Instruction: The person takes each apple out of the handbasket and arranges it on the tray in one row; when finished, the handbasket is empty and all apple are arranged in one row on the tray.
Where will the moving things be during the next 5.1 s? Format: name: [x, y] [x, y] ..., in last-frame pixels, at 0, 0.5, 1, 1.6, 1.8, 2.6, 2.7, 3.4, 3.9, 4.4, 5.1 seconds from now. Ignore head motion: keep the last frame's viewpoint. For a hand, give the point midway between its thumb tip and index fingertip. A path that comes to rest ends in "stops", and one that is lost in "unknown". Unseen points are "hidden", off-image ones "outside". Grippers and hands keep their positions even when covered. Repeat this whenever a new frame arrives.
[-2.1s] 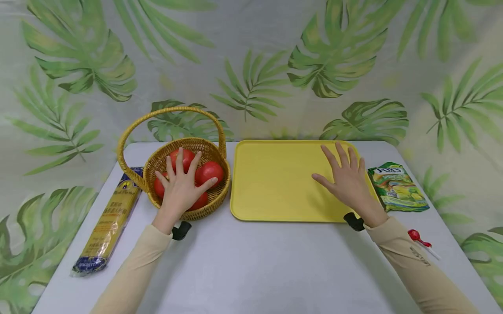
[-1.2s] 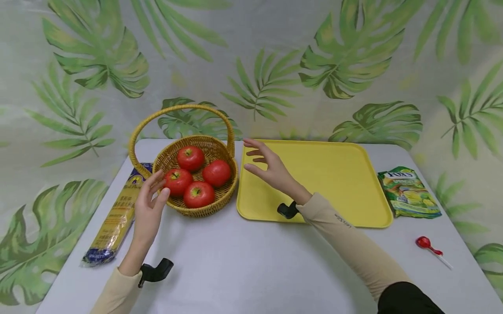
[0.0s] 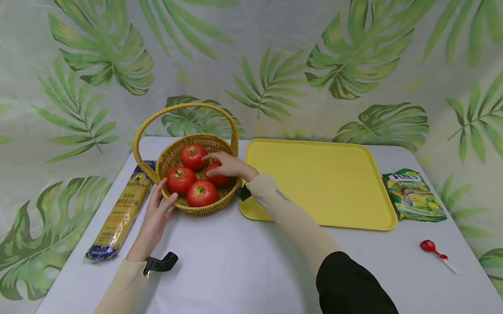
red apple: [219, 173] [218, 173] [217, 169] [230, 163] [241, 160] [270, 162] [269, 163] [263, 168] stops
right hand: [209, 167] [214, 171] [214, 170] [227, 163] [238, 159] [267, 161] [266, 163] [260, 168] [263, 154] [225, 166] [199, 189]

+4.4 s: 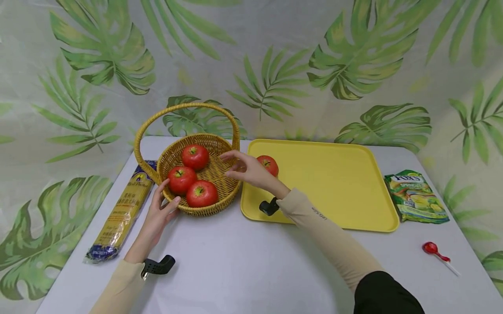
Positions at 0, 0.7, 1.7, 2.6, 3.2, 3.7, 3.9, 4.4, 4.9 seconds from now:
red apple: [202, 194] [201, 194] [207, 180] [258, 157] [294, 157] [302, 169] [299, 171] stops
right hand: [226, 166] [200, 189] [207, 174] [259, 149] [297, 149] [304, 161] [301, 163] [297, 165] [297, 157]

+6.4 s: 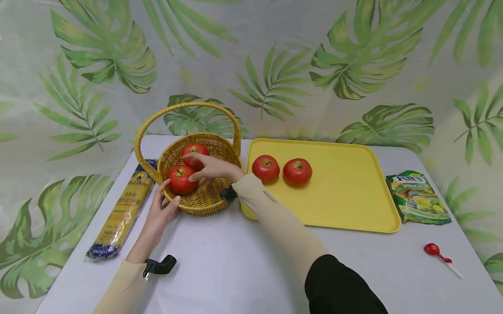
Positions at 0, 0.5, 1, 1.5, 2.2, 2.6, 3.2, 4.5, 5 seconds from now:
red apple: [182, 180] [182, 179] [183, 181] [187, 176] [219, 165] [249, 160] [300, 152] [331, 176] [331, 176]
right hand: [190, 168] [181, 174] [182, 179] [186, 174] [217, 163] [247, 156] [299, 149] [333, 170] [334, 161]

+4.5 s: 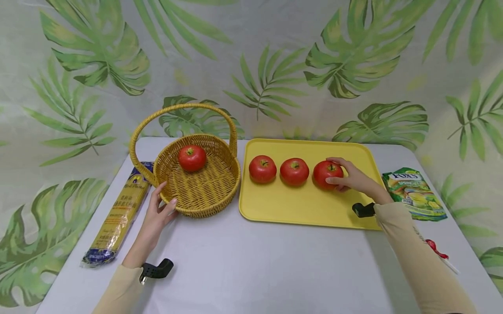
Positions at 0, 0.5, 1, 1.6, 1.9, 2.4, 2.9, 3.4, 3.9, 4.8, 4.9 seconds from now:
right hand: [329, 169] [330, 160] [284, 162] [220, 159] [203, 151] [197, 147] [195, 150] [196, 153] [193, 152] [199, 149] [202, 150]

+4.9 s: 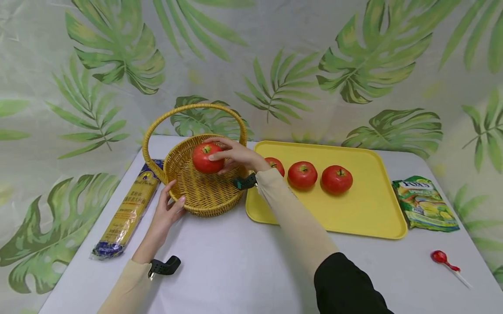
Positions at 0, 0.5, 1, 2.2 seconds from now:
red apple: [208, 158] [239, 164] [287, 159] [371, 172]
right hand: [212, 149] [243, 155] [292, 150] [378, 164]

